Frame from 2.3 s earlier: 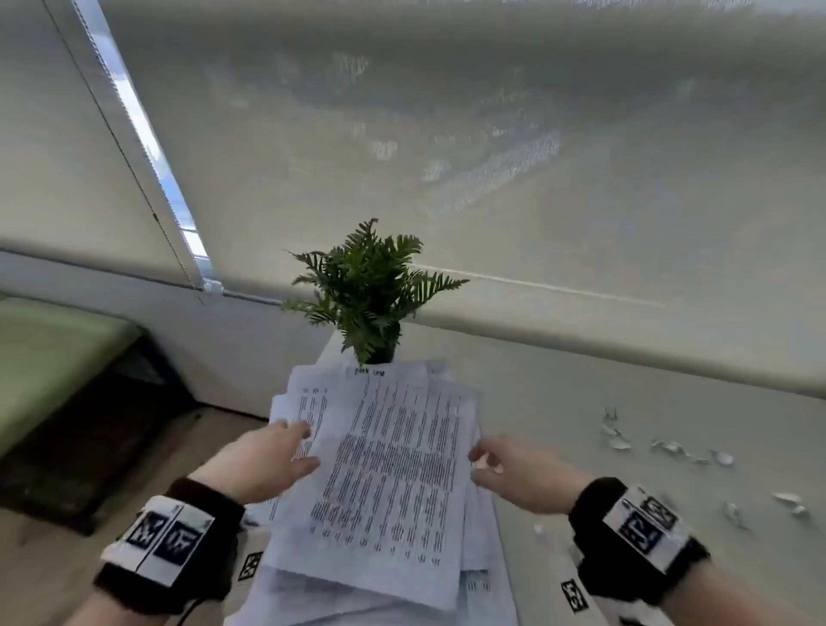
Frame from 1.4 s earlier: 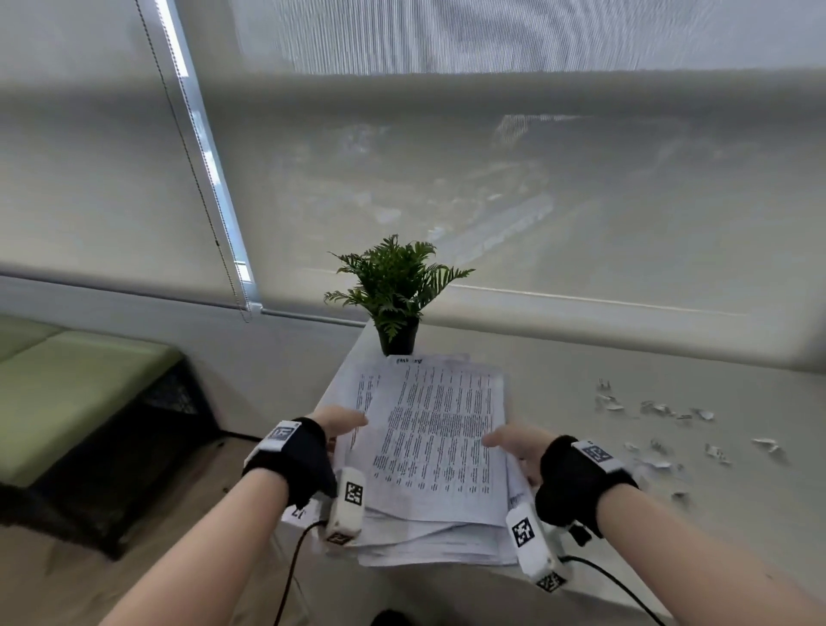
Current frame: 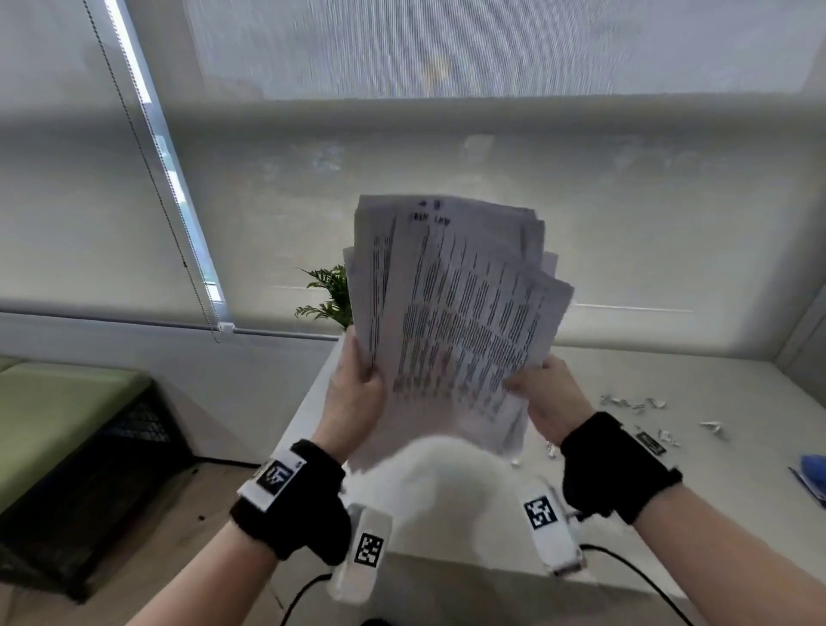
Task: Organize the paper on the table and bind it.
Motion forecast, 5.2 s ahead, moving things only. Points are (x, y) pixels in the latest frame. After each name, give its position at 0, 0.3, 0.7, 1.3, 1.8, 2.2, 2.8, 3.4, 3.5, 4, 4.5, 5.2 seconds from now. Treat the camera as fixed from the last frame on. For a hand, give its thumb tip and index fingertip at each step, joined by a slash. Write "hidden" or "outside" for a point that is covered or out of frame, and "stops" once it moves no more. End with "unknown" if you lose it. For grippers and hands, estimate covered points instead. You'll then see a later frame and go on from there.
stack of printed papers: (449, 329) (430, 326) (431, 346) (433, 352) (436, 350) (441, 364) (432, 356) (451, 306) (451, 329) (444, 368) (443, 374) (456, 373)
left hand: (373, 368)/(380, 330) (366, 387)/(356, 335) (373, 374)/(344, 344) (376, 365)/(360, 340) (392, 369)/(391, 339) (397, 364)/(406, 345) (391, 371)/(382, 366) (386, 300)/(321, 284) (387, 325)/(373, 316) (389, 347)/(362, 347) (360, 305)/(353, 317) (458, 332)/(459, 307)
right hand: (508, 390)/(491, 368) (474, 377)/(468, 348) (481, 327)/(499, 317) (492, 343)/(483, 319) (501, 326)/(492, 306) (499, 323)/(488, 309) (482, 295)/(517, 251) (520, 310)/(519, 297) (516, 338)/(518, 326) (498, 364)/(514, 351) (495, 331)/(497, 304) (513, 342)/(512, 289)

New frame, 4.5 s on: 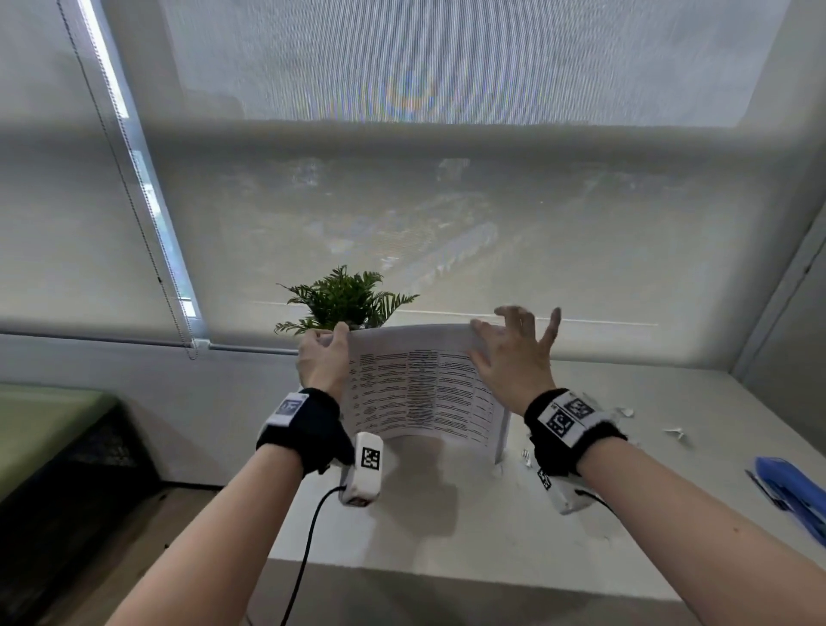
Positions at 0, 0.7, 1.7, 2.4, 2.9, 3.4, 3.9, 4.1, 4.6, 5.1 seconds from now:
stack of printed papers: (423, 387) (436, 387) (425, 367) (420, 367) (421, 362) (420, 364) (437, 342) (491, 396) (539, 463) (543, 464)
blue stapler: (792, 493) (792, 493) (792, 493) (792, 493) (792, 493) (792, 493) (792, 493) (792, 493) (792, 493) outside
left hand: (342, 320)/(335, 332) (438, 346)/(438, 322) (377, 374)/(367, 364) (373, 365)/(362, 358) (353, 283)/(357, 305) (365, 339)/(357, 326) (372, 325)/(373, 312) (422, 351)/(423, 341) (471, 426)/(482, 405) (474, 431)/(481, 412)
right hand: (473, 344)/(475, 319) (490, 355)/(488, 304) (450, 344)/(468, 341) (469, 316)/(503, 274) (463, 333)/(461, 319) (462, 347)/(457, 334) (489, 328)/(478, 310) (542, 355)/(533, 348) (671, 425)/(683, 418) (770, 476)/(812, 481)

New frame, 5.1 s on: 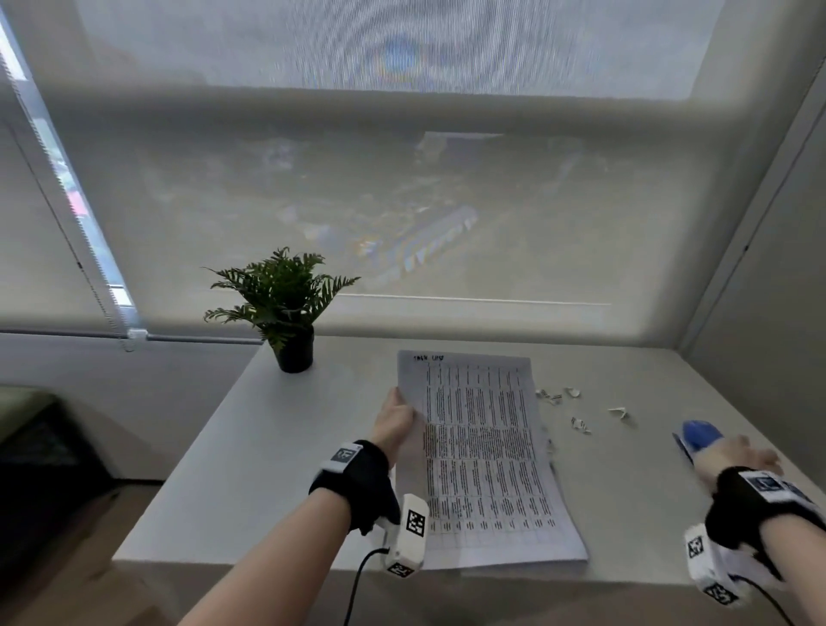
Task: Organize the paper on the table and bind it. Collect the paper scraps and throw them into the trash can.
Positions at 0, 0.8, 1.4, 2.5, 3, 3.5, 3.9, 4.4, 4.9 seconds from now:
stack of printed papers: (480, 449) (485, 467) (481, 462) (472, 462) (471, 468) (452, 413) (446, 401) (342, 432) (284, 455)
blue stapler: (716, 448) (445, 308) (402, 296) (394, 287) (392, 285) (567, 374) (679, 472) (694, 489) (694, 489)
left hand: (412, 418)/(420, 398) (409, 398)/(415, 398) (410, 396)/(414, 392) (429, 345)/(425, 343) (410, 400)/(403, 382) (391, 390)/(399, 384) (388, 380)/(390, 377) (273, 411)/(280, 408) (226, 431)/(219, 395)
right hand: (702, 452)/(741, 454) (432, 305)/(457, 306) (382, 271)/(397, 307) (378, 272)/(401, 298) (371, 281)/(393, 304) (545, 345)/(556, 364) (664, 459)/(689, 469) (409, 474)/(400, 450) (344, 467)/(337, 454)

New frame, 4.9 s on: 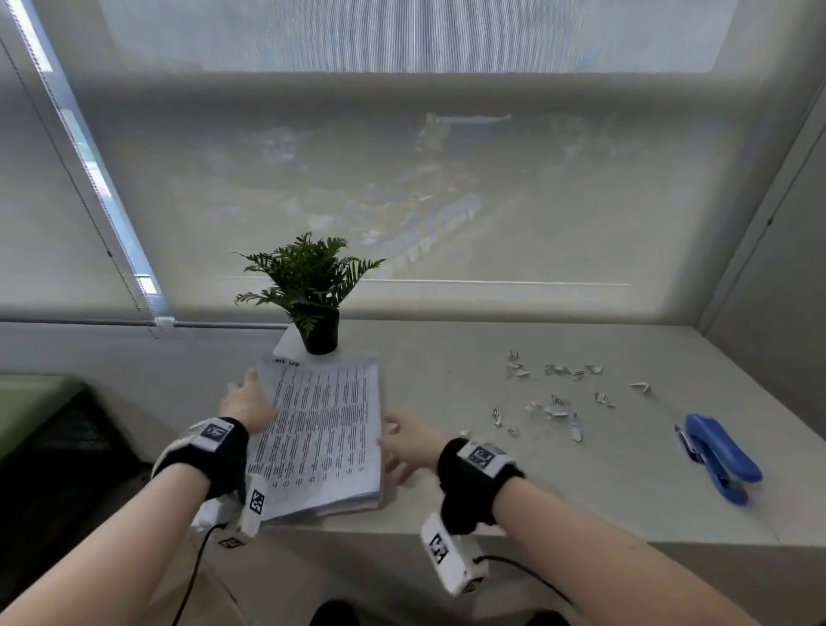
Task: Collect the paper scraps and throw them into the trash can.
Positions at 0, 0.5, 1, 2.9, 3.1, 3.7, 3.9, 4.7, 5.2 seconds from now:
stack of printed papers: (316, 432) (297, 423) stops
pile of paper scraps: (558, 394) (558, 394) (558, 394) (556, 411) (562, 417) (537, 419) (537, 421) (539, 426) (542, 429)
left hand: (266, 407)/(256, 374) (445, 444)/(415, 418) (387, 473)/(365, 433) (534, 372)/(520, 360) (548, 397)/(539, 405) (477, 378)/(443, 358) (500, 382)/(469, 367) (490, 441)/(482, 410) (538, 481)/(506, 432)
right hand: (380, 439)/(371, 428) (508, 431)/(483, 429) (428, 500)/(416, 458) (566, 388)/(558, 371) (599, 365)/(609, 352) (616, 386)/(634, 379) (580, 394)/(575, 394) (587, 403)/(591, 405) (598, 512)/(590, 474)

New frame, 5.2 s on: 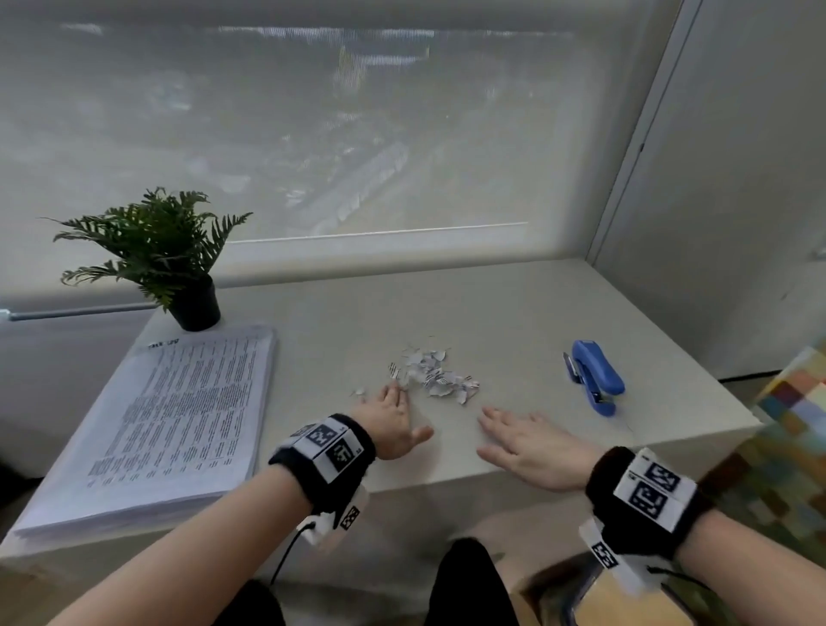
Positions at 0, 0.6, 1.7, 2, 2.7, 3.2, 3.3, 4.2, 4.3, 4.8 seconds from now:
pile of paper scraps: (434, 376) (415, 373) (432, 367) (448, 356) (596, 349) (692, 558) (673, 582) outside outside hidden
tan trash can swing lid: (626, 607) (626, 607) (626, 607) (626, 607) (626, 607) (626, 607) (626, 607) (645, 616) (647, 615) (661, 607)
left hand: (429, 428)/(401, 384) (380, 401)/(377, 404) (404, 358)/(403, 362) (406, 353)/(408, 352) (583, 354)/(588, 352) (693, 554)/(689, 556) (678, 572)/(674, 571) (610, 615)/(607, 620) (613, 610)/(609, 616) (634, 585)/(633, 589)
right hand: (481, 449)/(479, 412) (436, 380)/(436, 367) (453, 363)/(448, 363) (480, 356)/(487, 351) (643, 356)/(656, 353) (717, 573)/(711, 576) (696, 596)/(693, 599) outside outside (649, 623)/(637, 619)

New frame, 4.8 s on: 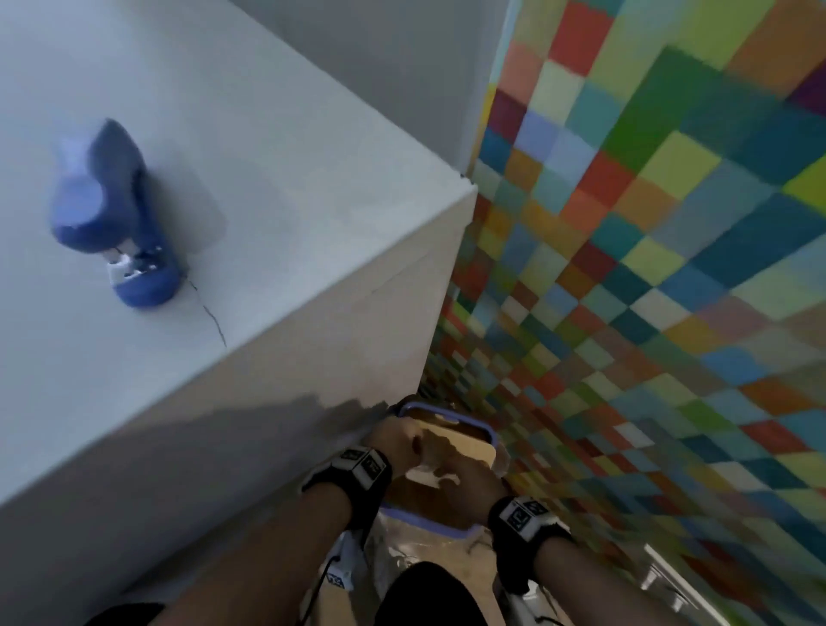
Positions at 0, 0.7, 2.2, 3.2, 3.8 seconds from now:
tan trash can swing lid: (445, 458) (403, 479) stops

